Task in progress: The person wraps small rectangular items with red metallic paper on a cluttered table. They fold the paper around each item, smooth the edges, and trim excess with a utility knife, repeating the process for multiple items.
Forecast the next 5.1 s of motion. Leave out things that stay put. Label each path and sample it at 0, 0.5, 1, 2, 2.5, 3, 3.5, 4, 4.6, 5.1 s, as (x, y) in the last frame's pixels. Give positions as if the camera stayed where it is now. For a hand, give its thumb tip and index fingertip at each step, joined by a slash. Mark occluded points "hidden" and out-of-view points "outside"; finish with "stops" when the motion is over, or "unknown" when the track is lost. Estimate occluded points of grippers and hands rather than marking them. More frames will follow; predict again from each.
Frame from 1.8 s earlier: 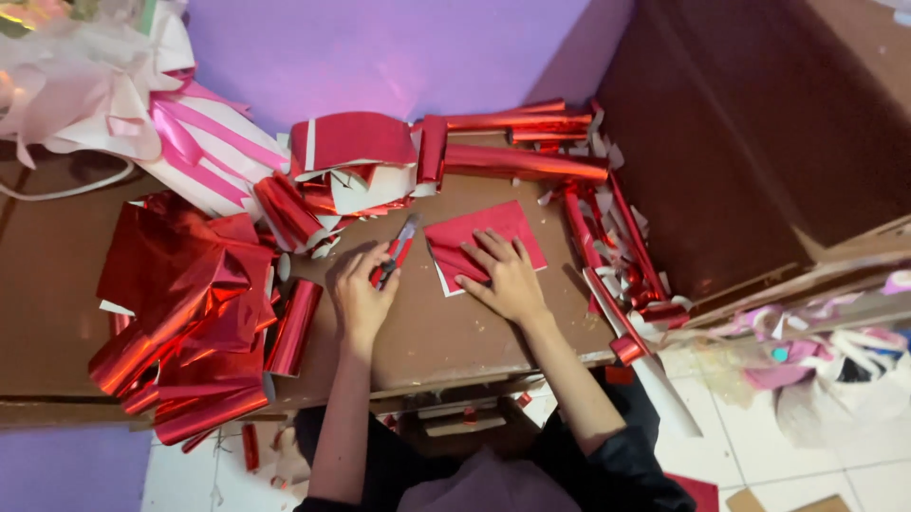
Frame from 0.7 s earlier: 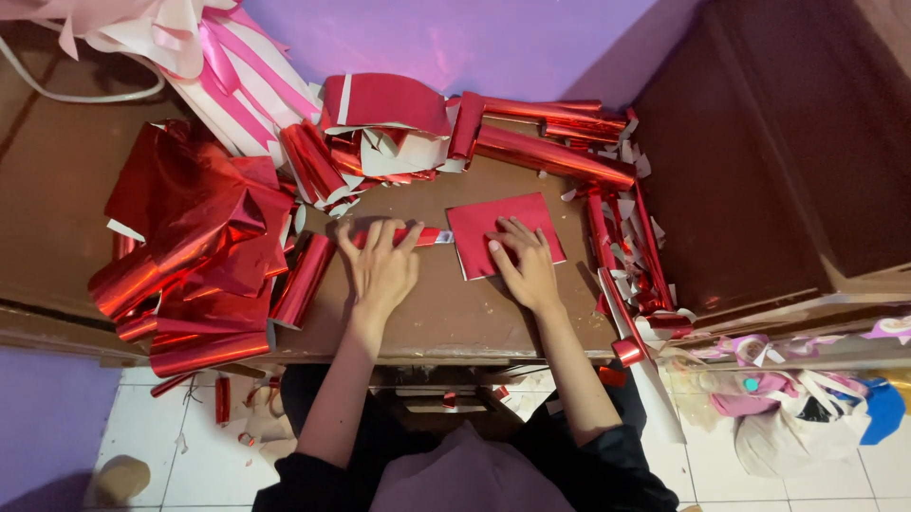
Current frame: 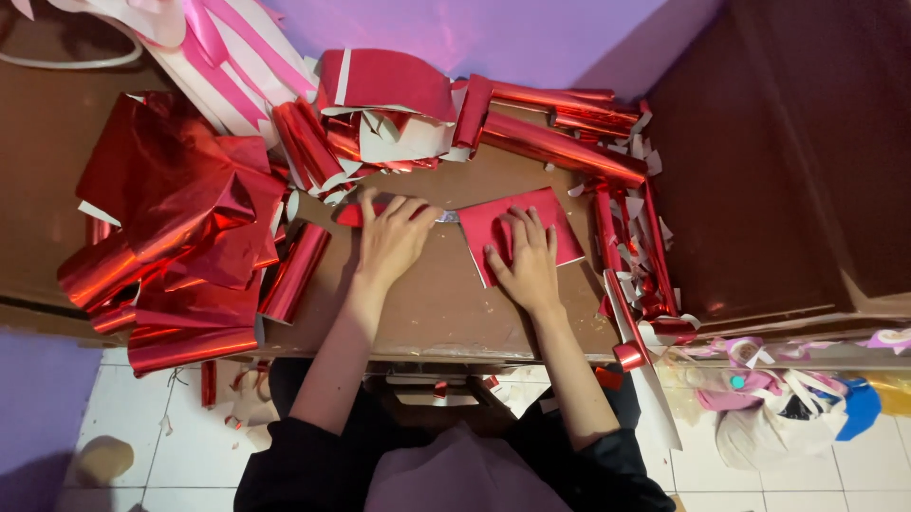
left hand: (432, 223)/(433, 218) (434, 225)/(438, 219) (448, 231)/(447, 228) (443, 232)/(442, 232) (447, 226)/(449, 223) (450, 227)/(450, 224) (431, 229)/(430, 201) stops
right hand: (487, 247)/(498, 219) (478, 246)/(494, 209) (476, 248)/(475, 219) (473, 256)/(499, 216) (474, 259)/(498, 215) (473, 259)/(497, 216) (487, 243)/(500, 215) (471, 257)/(496, 217) (474, 249)/(497, 219) (483, 239)/(496, 218)

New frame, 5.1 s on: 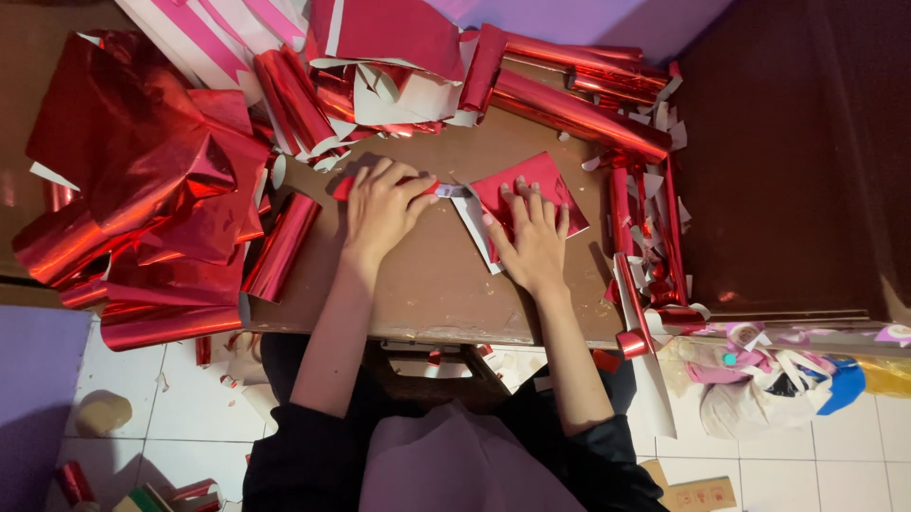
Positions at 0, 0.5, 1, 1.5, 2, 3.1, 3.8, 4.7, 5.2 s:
red utility knife: (394, 189) (395, 199) (398, 197) (398, 191) (403, 201) (409, 190) (410, 189) (413, 194) (412, 185)
left hand: (434, 200)/(430, 186) (436, 205)/(431, 193) (441, 201)/(436, 189) (441, 204)/(439, 188) (450, 210)/(448, 200) (453, 206)/(456, 201) (455, 202)/(456, 197) (459, 210)/(461, 204) (454, 198)/(456, 191)
right hand: (486, 215)/(502, 192) (488, 214)/(502, 193) (478, 224)/(502, 191) (481, 226)/(494, 189) (476, 222)/(501, 177) (472, 244)/(497, 183) (472, 251)/(493, 187) (475, 257)/(490, 190) (475, 259)/(489, 193)

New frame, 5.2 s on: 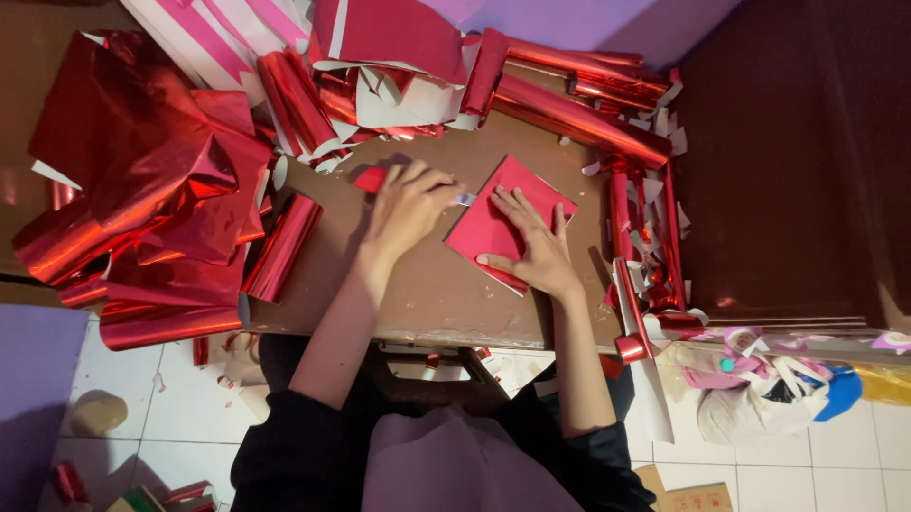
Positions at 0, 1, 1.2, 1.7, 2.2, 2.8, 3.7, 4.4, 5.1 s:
right hand: (475, 264)/(490, 199) (486, 239)/(485, 210) (484, 237)/(495, 198) (473, 240)/(504, 189) (474, 241)/(506, 189) (472, 242)/(505, 189) (473, 243)/(504, 189) (472, 248)/(501, 192) (470, 256)/(495, 196)

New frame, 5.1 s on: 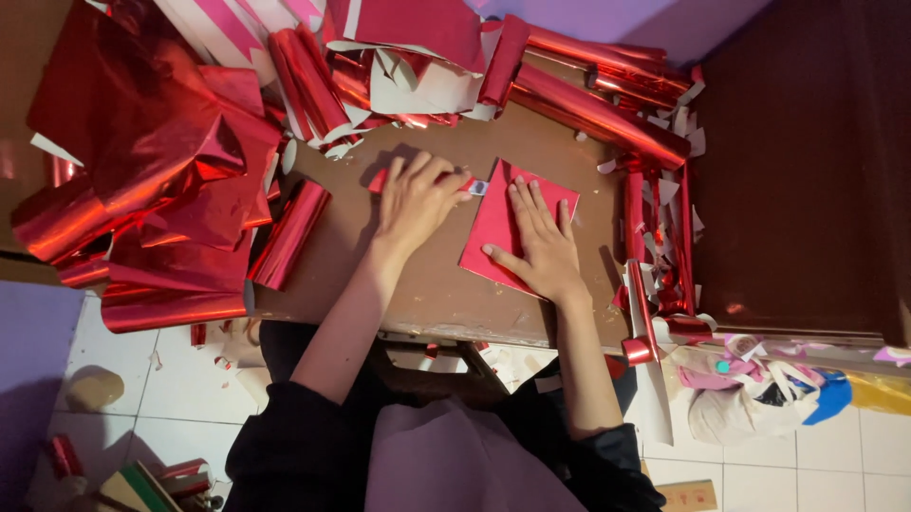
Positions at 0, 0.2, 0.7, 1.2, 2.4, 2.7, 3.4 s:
red utility knife: (427, 185) (423, 180) (427, 177) (427, 177) (399, 149) stops
left hand: (468, 195)/(462, 181) (459, 188)/(456, 173) (466, 187)/(464, 171) (466, 186)/(462, 171) (508, 221)/(519, 195) (497, 226)/(472, 156) (501, 211)/(473, 193)
right hand: (480, 250)/(508, 189) (480, 252)/(507, 189) (481, 256)/(503, 192) (481, 258)/(501, 192) (492, 257)/(534, 178) (489, 251)/(553, 176) (516, 235)/(561, 185)

